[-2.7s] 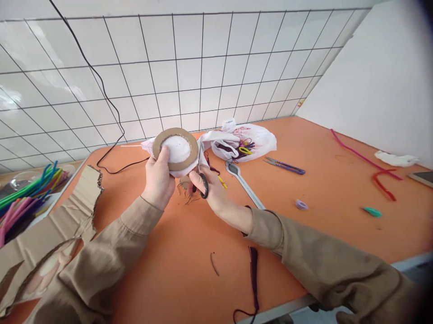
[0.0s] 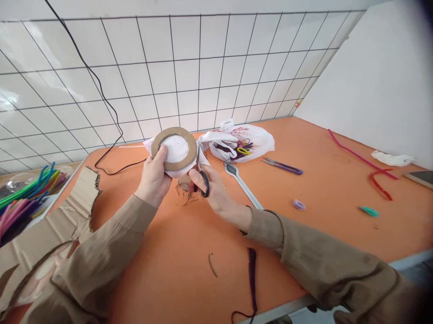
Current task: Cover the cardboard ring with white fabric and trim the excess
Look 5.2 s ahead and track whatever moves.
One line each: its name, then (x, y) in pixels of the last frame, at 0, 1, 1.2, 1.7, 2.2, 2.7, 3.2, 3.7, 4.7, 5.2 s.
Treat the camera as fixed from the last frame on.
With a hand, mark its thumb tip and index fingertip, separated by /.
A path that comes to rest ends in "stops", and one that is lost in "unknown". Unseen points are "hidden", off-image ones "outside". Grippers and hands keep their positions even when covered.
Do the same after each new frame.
right hand: (186, 168)/(196, 181) (191, 167)/(194, 188) (192, 166)/(192, 191) (187, 170)/(190, 191) (194, 167)/(187, 190) (190, 171)/(183, 191) (188, 168)/(189, 189) (187, 169)/(189, 192) stops

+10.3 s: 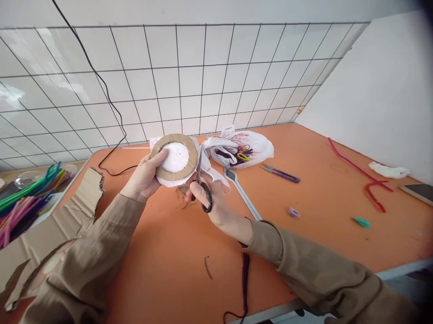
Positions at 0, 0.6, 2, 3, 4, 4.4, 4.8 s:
right hand: (185, 181)/(190, 189) (187, 181)/(192, 189) (190, 177)/(195, 190) (188, 178)/(197, 191) (186, 181)/(196, 192) (188, 180)/(195, 197) (177, 188)/(190, 193)

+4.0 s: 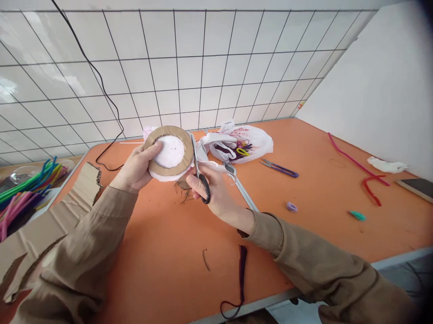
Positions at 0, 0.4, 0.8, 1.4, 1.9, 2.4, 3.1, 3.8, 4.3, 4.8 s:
right hand: (184, 174)/(194, 186) (186, 173)/(193, 191) (174, 182)/(188, 187) (175, 185)/(183, 185) (178, 179)/(189, 186) (182, 177)/(188, 185) stops

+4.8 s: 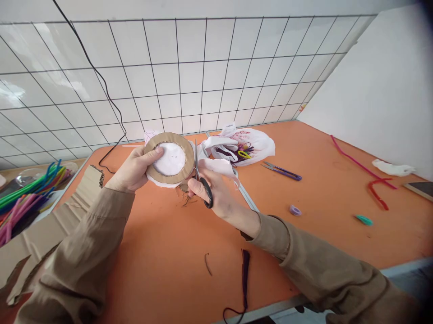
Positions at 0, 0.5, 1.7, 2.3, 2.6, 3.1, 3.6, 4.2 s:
brown cardboard ring: (169, 157) (169, 158) (167, 159) (163, 159) (164, 159) (160, 156) (164, 156) (158, 155)
white fabric: (179, 159) (178, 160) (176, 161) (172, 161) (174, 161) (170, 157) (173, 158) (169, 157)
black-handled scissors: (198, 175) (198, 174) (195, 178) (191, 175) (194, 176) (188, 180) (189, 183) (187, 196)
left hand: (164, 148)/(167, 150) (163, 147)/(169, 149) (161, 148)/(165, 151) (162, 147)/(167, 152) (162, 147)/(167, 152) (160, 144)/(163, 147) (161, 145)/(167, 149) (156, 142)/(161, 145)
right hand: (185, 180)/(192, 189) (183, 180)/(194, 188) (183, 187)/(187, 189) (189, 182)/(187, 197) (189, 182)/(185, 191) (181, 184)/(175, 193) (182, 187)/(177, 194) (175, 208)/(182, 218)

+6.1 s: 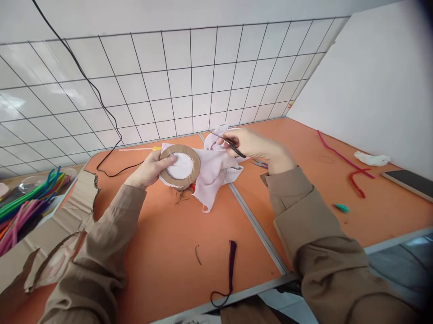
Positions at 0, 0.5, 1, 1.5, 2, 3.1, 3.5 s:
brown cardboard ring: (179, 166) (180, 167) (178, 163) (174, 162) (171, 162) (172, 161) (174, 166)
white fabric: (208, 169) (207, 175) (201, 181) (198, 178) (199, 162) (199, 160) (205, 163)
black-handled scissors: (227, 140) (211, 141) (205, 144) (211, 146) (201, 180) stops
left hand: (178, 156)/(182, 157) (180, 157)/(184, 158) (176, 152)/(181, 154) (173, 151)/(177, 155) (168, 150)/(173, 154) (170, 149)/(175, 153) (175, 154)/(178, 158)
right hand: (226, 149)/(220, 144) (206, 153)/(201, 143) (198, 164)/(196, 159) (218, 147)/(200, 160) (199, 183)/(190, 189) (194, 181)/(189, 184) (188, 183)/(195, 188)

